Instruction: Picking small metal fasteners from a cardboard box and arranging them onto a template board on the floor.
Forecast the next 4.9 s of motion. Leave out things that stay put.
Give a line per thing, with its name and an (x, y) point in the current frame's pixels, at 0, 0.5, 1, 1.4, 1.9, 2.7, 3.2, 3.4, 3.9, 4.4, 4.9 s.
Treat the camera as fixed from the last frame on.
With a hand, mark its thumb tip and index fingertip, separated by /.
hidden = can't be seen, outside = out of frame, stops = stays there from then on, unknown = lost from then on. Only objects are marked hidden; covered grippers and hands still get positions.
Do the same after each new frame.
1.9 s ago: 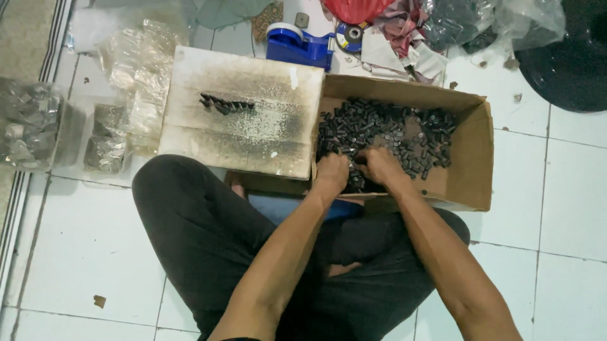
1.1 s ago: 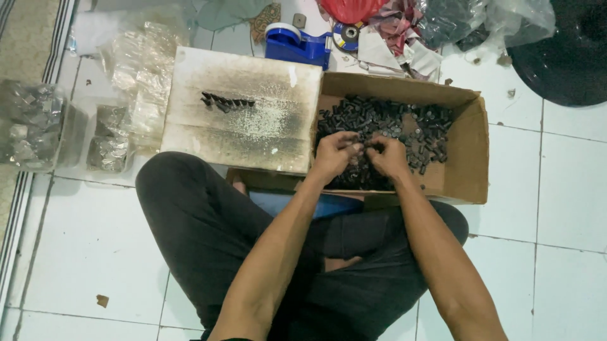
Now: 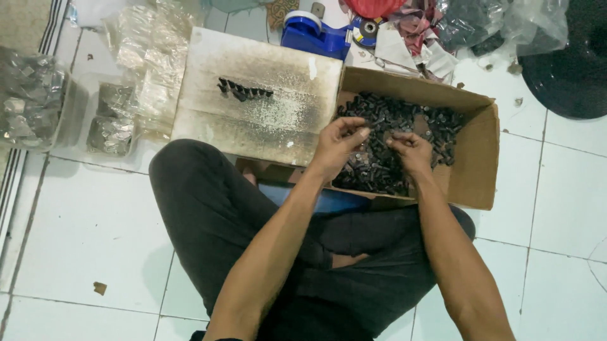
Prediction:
small dark metal fastener: (388, 139) (354, 134) (310, 133) (305, 135) (303, 134) (273, 109) (273, 106) (271, 105) (275, 98) stops
left hand: (368, 132)/(363, 123) (320, 141)/(315, 132) (297, 140)/(293, 132) (291, 140)/(287, 133) (293, 140)/(288, 132) (268, 130)/(254, 115) (273, 129)/(258, 112) (269, 129)/(254, 113) (339, 145)/(345, 138) (351, 170)/(350, 168) (354, 163)/(355, 163)
right hand: (388, 142)/(396, 136) (351, 139)/(361, 132) (311, 136)/(318, 127) (308, 137)/(311, 129) (307, 141)/(302, 134) (270, 112)/(274, 93) (269, 110)/(272, 85) (268, 110)/(273, 84) (361, 126)/(362, 115) (355, 153)/(358, 153) (359, 152)/(360, 148)

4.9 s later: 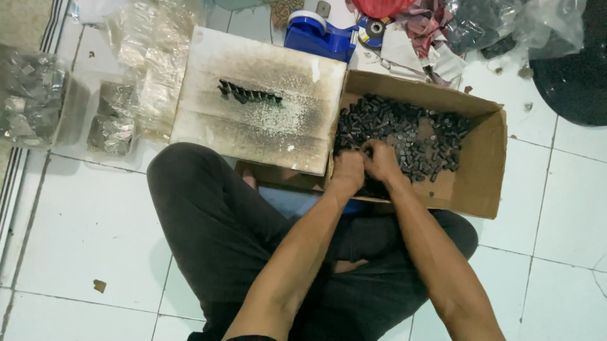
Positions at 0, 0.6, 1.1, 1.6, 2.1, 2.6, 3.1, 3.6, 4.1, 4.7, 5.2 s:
small dark metal fastener: hidden (383, 137) (370, 134) (339, 136) (333, 139) (327, 135) (281, 124) (249, 100) (249, 102) (255, 104) (260, 101)
left hand: (357, 166)/(358, 165) (376, 144)/(378, 138) (334, 138)/(336, 137) (321, 139)/(320, 132) (318, 147)/(314, 138) (309, 143)/(306, 136) (259, 133)/(248, 125) (231, 119)/(221, 111) stops
right hand: (362, 155)/(363, 150) (387, 138)/(391, 135) (365, 139)/(371, 135) (338, 146)/(341, 141) (330, 149)/(331, 146) (324, 148)/(325, 134) (268, 132)/(272, 121) (229, 107)/(231, 103) (230, 108)/(233, 102) (237, 110)/(243, 107) (243, 110)/(247, 108)

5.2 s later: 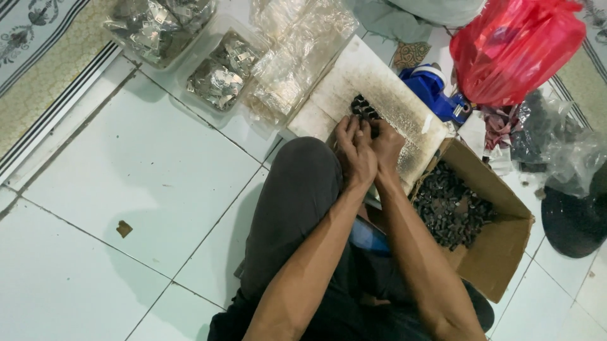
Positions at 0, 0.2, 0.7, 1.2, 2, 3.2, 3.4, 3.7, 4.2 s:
left hand: (359, 132)/(347, 116) (359, 130)/(347, 115) (353, 129)/(346, 115) (354, 130)/(344, 116) (356, 130)/(345, 117) (445, 199)/(450, 196) (439, 212)/(442, 209) (421, 220)/(413, 217) (410, 219)/(406, 219)
right hand: (364, 125)/(366, 125) (366, 126)/(368, 126) (369, 123)/(368, 116) (364, 116)/(370, 107) (362, 116)/(367, 106) (451, 205)/(456, 202) (426, 215)/(428, 211) (420, 217)/(420, 210) (431, 213)/(436, 211)

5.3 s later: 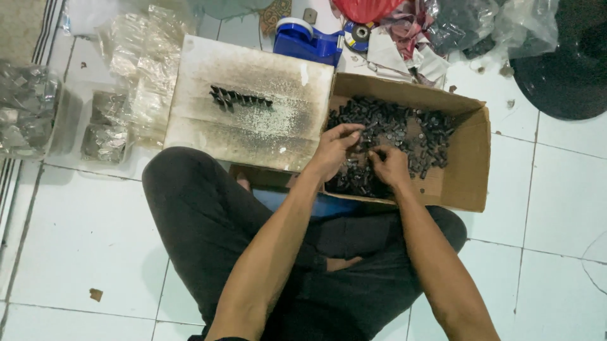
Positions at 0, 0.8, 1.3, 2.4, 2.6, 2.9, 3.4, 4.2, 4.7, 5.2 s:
small dark metal fastener: hidden hidden (361, 138) (313, 139) (312, 141) (309, 140) (306, 142) (249, 123) (239, 112) (238, 112)
left hand: (357, 133)/(363, 128) (344, 135)/(349, 130) (338, 142)/(337, 135) (309, 147)/(305, 138) (307, 147)/(302, 138) (306, 145)/(301, 137) (302, 146)/(298, 137) (248, 134)/(236, 122) (243, 131)/(227, 119) (244, 131)/(228, 120)
right hand: (372, 153)/(373, 152) (341, 155)/(348, 157) (365, 139)/(367, 140) (319, 145)/(322, 139) (321, 144)/(323, 139) (314, 148)/(314, 143) (316, 148)/(310, 140) (258, 125)/(258, 119) (243, 115)/(242, 109) (241, 117)/(237, 110)

